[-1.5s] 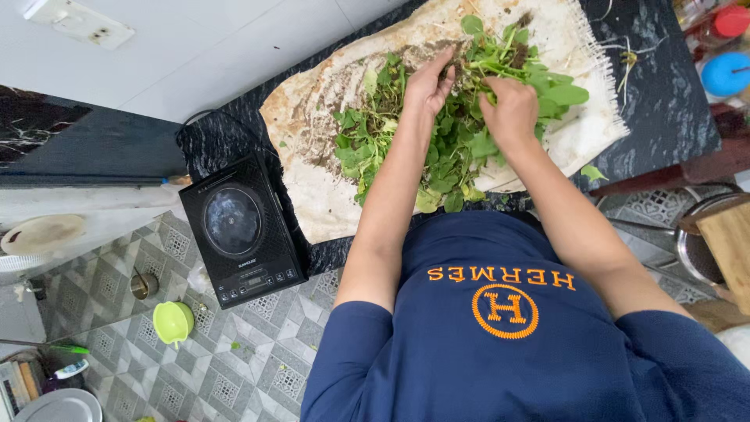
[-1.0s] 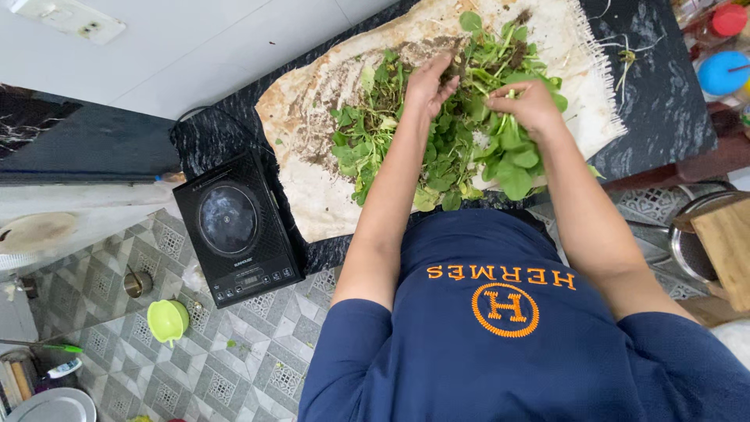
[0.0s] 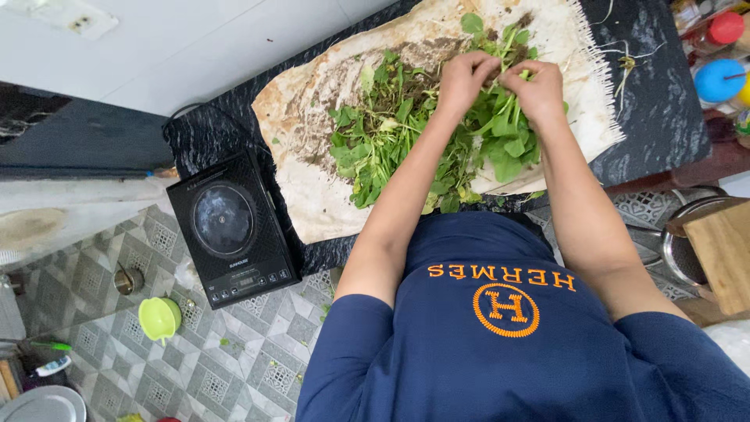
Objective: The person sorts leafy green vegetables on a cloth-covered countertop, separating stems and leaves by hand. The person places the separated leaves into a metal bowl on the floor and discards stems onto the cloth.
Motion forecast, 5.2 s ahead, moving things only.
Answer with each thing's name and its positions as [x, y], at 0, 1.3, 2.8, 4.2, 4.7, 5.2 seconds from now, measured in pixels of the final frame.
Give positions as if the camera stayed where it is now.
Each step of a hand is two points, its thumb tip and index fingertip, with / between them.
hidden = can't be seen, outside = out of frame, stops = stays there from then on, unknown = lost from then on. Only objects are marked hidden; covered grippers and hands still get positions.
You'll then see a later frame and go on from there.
bunch of leafy greens: [510, 129] [537, 112] [549, 99] [517, 91] [541, 88] [548, 128]
left hand: [493, 60]/[492, 62] [528, 43]/[516, 47] [428, 95]/[436, 88] [424, 122]/[419, 109] [447, 120]/[445, 115] [455, 82]/[454, 76]
right hand: [504, 79]/[506, 79] [535, 61]/[531, 64] [506, 98]/[501, 102] [448, 111]/[450, 114] [468, 125]/[472, 114] [548, 80]/[544, 79]

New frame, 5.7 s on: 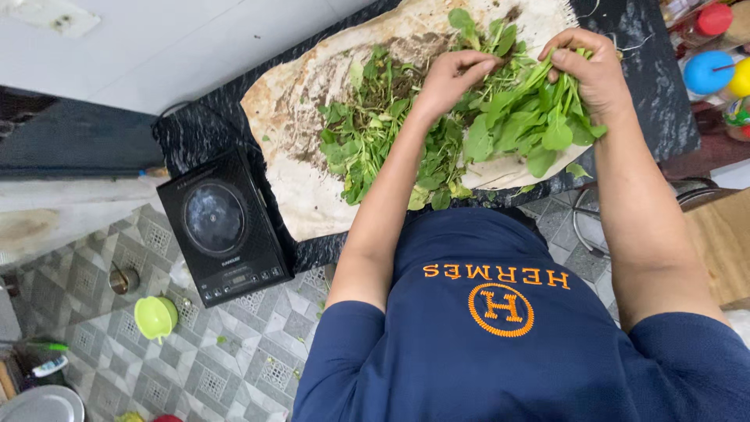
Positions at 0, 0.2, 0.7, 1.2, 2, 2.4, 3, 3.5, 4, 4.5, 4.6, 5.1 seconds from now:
bunch of leafy greens: [539, 115] [530, 116] [514, 129] [523, 146] [507, 172] [473, 184] [415, 169] [440, 159] [458, 153] [475, 143] [476, 142] [475, 127]
left hand: [491, 66]/[495, 60] [432, 82]/[434, 74] [404, 94]/[402, 88] [510, 107]/[508, 99] [414, 142]/[396, 128] [381, 146]/[382, 136] [381, 151]/[385, 139] [358, 150]/[352, 143] [398, 127]/[393, 110] [420, 119]/[404, 88] [425, 108]/[417, 82] [441, 74]/[441, 68]
right hand: [553, 56]/[549, 61] [541, 58]/[534, 65] [517, 78]/[521, 75] [516, 100]/[517, 96] [506, 120]/[506, 122] [458, 133]/[460, 137] [389, 124]/[397, 127] [415, 129]/[424, 124] [433, 131]/[438, 122] [443, 122]/[443, 115] [442, 124]/[441, 115] [447, 97]/[447, 91]

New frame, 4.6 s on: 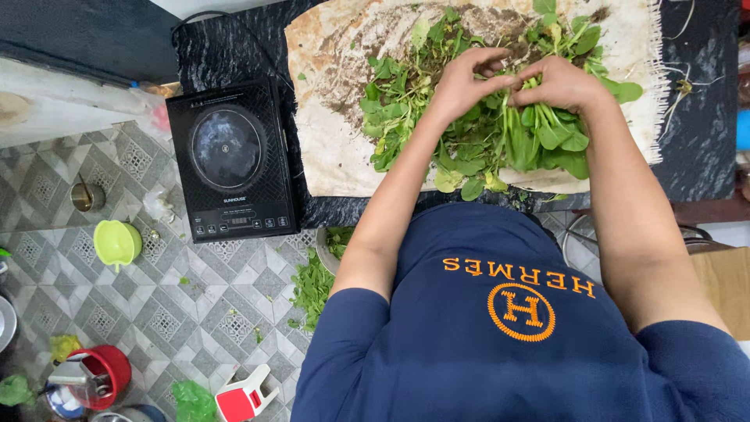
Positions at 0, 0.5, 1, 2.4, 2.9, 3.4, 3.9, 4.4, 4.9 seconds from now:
bunch of leafy greens: [543, 131] [552, 115] [586, 102] [590, 90] [485, 149] [389, 205] [351, 275] [356, 316] [372, 307]
left hand: [510, 80]/[508, 50] [537, 48]/[536, 42] [584, 29]/[581, 28] [596, 96]/outside [503, 153]/[476, 85] [401, 212]/[398, 199] [365, 286]/[329, 255] [375, 341]/[320, 337] [372, 337]/[348, 339]
right hand: [514, 104]/[514, 94] [534, 75]/[535, 68] [589, 55]/[592, 52] [590, 45]/[592, 41] [475, 117]/[481, 114] [519, 157]/[502, 156] [354, 296]/[354, 253] [346, 320]/[344, 313] [360, 307]/[363, 303]

